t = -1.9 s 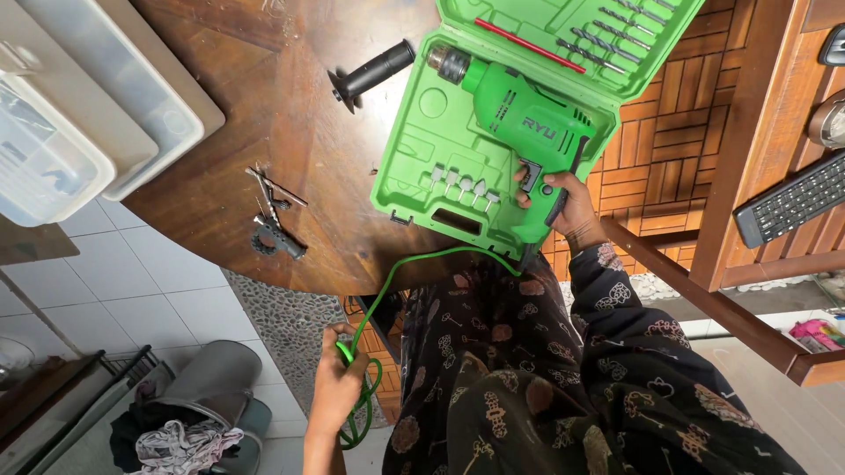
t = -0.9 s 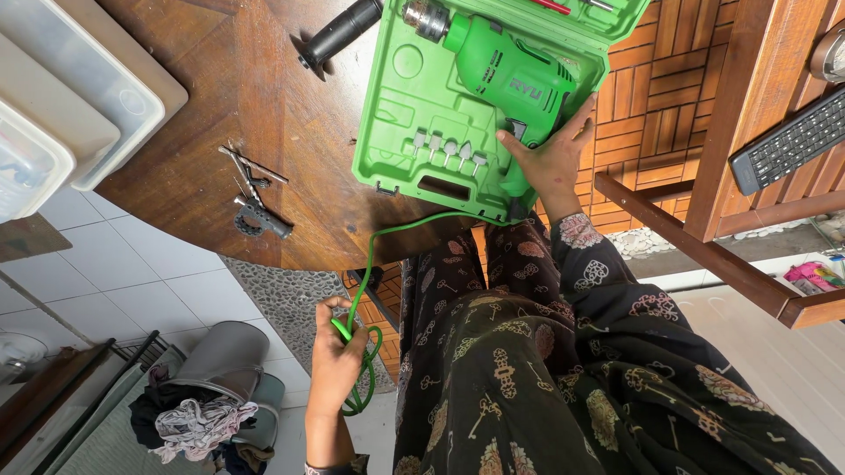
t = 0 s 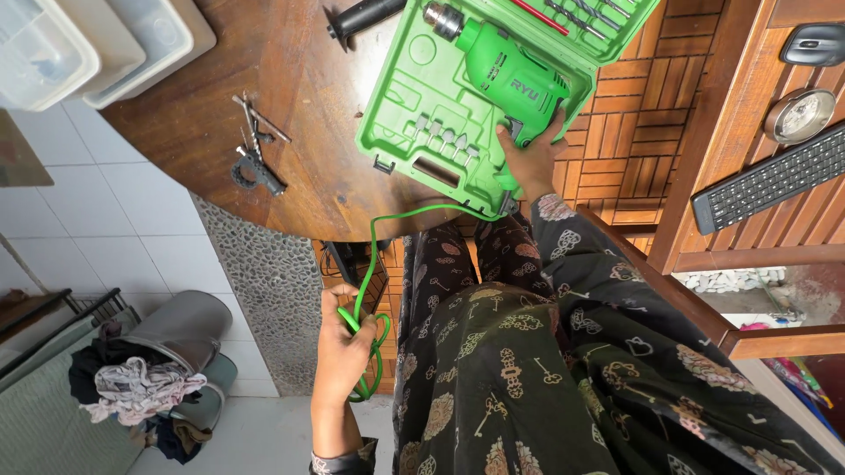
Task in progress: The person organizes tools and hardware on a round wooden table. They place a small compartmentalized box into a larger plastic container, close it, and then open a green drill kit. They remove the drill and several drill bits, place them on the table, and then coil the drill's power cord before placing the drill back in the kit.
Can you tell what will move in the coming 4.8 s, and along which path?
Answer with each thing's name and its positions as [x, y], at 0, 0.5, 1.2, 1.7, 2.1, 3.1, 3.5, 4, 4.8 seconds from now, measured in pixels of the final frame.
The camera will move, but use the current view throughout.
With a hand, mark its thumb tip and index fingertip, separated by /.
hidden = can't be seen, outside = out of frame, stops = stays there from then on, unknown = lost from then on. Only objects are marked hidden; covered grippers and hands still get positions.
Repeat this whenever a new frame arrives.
green electric drill: [515, 82] [506, 107] stops
green power cord with plug: [366, 340] [367, 440] [489, 434] [464, 433] [475, 431] outside outside outside outside
left hand: [372, 320]/[356, 296] [366, 432]/[374, 401] [445, 439]/[405, 385] [401, 458]/[420, 439] [369, 360]/[381, 354] outside outside outside outside
right hand: [503, 134]/[568, 110] [410, 390]/[398, 318] [544, 419]/[517, 408] [526, 415]/[507, 404] outside outside outside outside/[358, 454] outside/[449, 417]

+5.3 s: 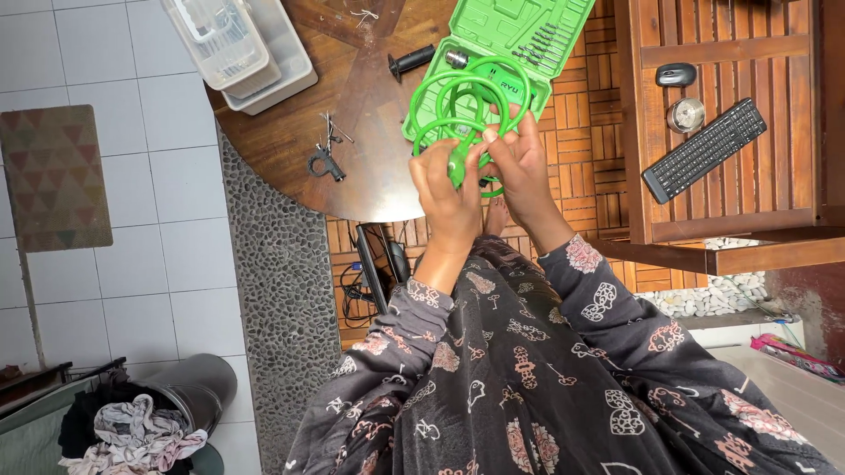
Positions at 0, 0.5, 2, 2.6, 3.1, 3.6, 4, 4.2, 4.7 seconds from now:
green power cord with plug: [467, 112] [496, 115] [516, 188] [564, 131] [583, 96] [456, 112] [440, 174] [438, 164] [402, 106]
left hand: [478, 147]/[449, 130] [480, 165]/[469, 143] [486, 156]/[496, 172] [355, 149]/[372, 160] [385, 211]/[383, 201] [376, 176]/[385, 167] [422, 155]/[437, 161] [430, 157]/[432, 160] [398, 95]/[396, 104]
right hand: [490, 133]/[500, 100] [494, 143]/[499, 121] [535, 194]/[528, 153] [605, 118]/[593, 121] [652, 48]/[620, 62] [474, 62]/[463, 66] [430, 220]/[430, 202] [458, 214]/[449, 189] [510, 179]/[501, 166]

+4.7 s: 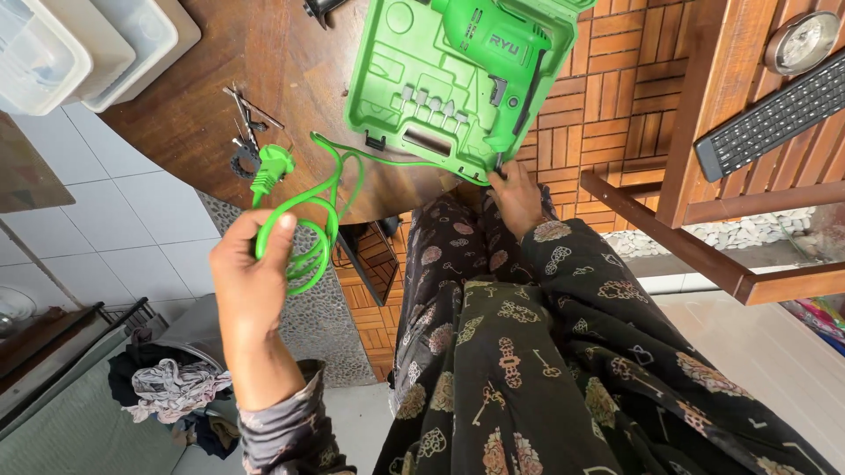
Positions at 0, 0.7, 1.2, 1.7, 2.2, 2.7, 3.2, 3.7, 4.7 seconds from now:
green power cord with plug: [301, 227] [300, 25] [331, 53] [342, 102] [286, 148] [313, 152] [314, 130] stops
left hand: [289, 216]/[291, 220] outside [330, 22]/[329, 36] [334, 82]/[338, 89] [276, 140]/[278, 139] [290, 170]/[284, 142] [308, 135]/[304, 135] [363, 111]/[337, 79] [383, 22]/[384, 14]
right hand: [500, 187]/[489, 170] [483, 179]/[487, 171] [483, 175]/[507, 163] [493, 150]/[503, 151] [497, 161]/[498, 158] [436, 107]/[451, 80] [484, 95]/[479, 69] [479, 87]/[483, 88] [460, 65]/[459, 45]

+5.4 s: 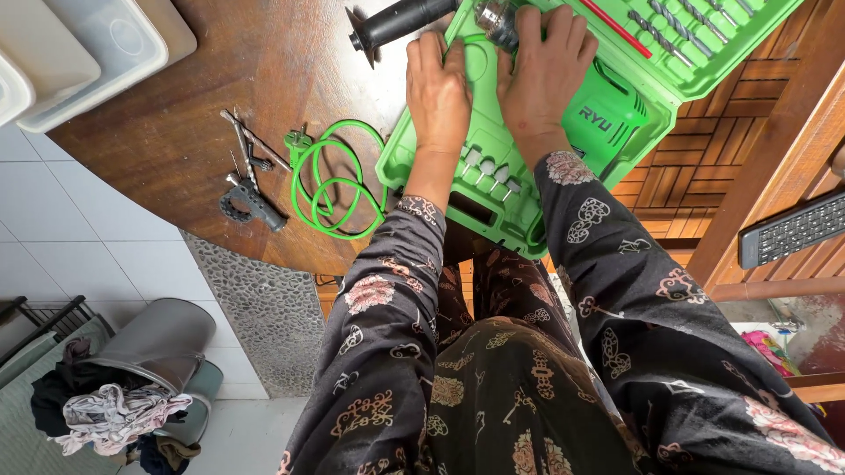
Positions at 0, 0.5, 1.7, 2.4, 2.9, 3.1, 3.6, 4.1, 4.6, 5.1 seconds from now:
green power cord with plug: [339, 181] [335, 184] [332, 184] [359, 197] [412, 249] [431, 255] [427, 264] [433, 248] [441, 252] [549, 365]
left hand: [454, 74]/[456, 38] [434, 111]/[430, 89] [389, 198]/[377, 184] [364, 202]/[377, 201] [355, 180]/[368, 174] [357, 180]/[367, 178] [441, 179]/[437, 170] [414, 164]/[414, 135] [423, 168]/[417, 153] [390, 216]/[391, 191]
right hand: [507, 57]/[522, 29] [505, 54]/[519, 26] [427, 169]/[406, 137] [422, 202]/[415, 177] [440, 270]/[443, 271] [472, 271]/[473, 270] [457, 260]/[458, 251] [476, 242]/[474, 235] [481, 252]/[476, 246] outside/[699, 471]

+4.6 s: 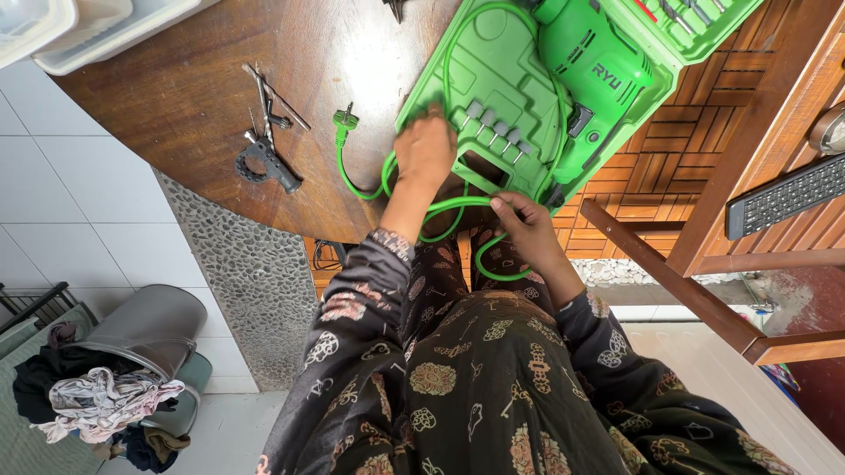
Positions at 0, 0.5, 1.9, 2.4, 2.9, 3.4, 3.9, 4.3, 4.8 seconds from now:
green power cord with plug: [456, 207] [578, 277] hidden hidden outside outside outside outside outside
left hand: [440, 125]/[434, 111] [424, 147]/[422, 126] unknown
right hand: [496, 205]/[490, 201] [720, 373]/[723, 349] unknown

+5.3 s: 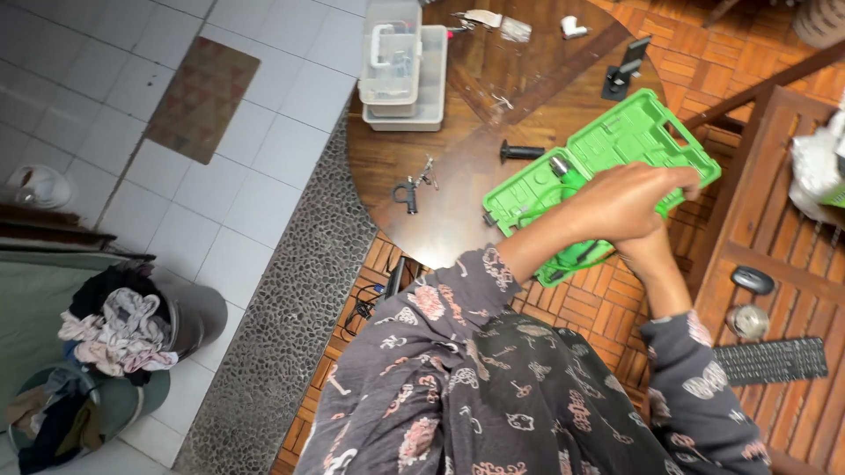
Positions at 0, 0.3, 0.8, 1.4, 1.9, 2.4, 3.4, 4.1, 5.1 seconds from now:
green power cord with plug: [581, 231] [535, 249] [484, 225] [559, 207] [587, 190] [657, 228] [638, 266] [568, 244] [528, 299]
left hand: [646, 208]/[691, 189] [602, 196]/[625, 176] [532, 207]/[547, 184] [596, 188]/[601, 174] [582, 128]/[572, 127] [564, 209]/[558, 231] [597, 289]/[623, 256] [569, 224]/[559, 238] [513, 290]/[517, 295]
right hand: [602, 218]/[608, 198] [542, 217]/[548, 197] [488, 210]/[487, 190] [485, 232]/[491, 223] [575, 217]/[572, 222] [656, 212]/[641, 225] [630, 261]/[604, 269] [570, 233]/[564, 231] [526, 291]/[517, 298]

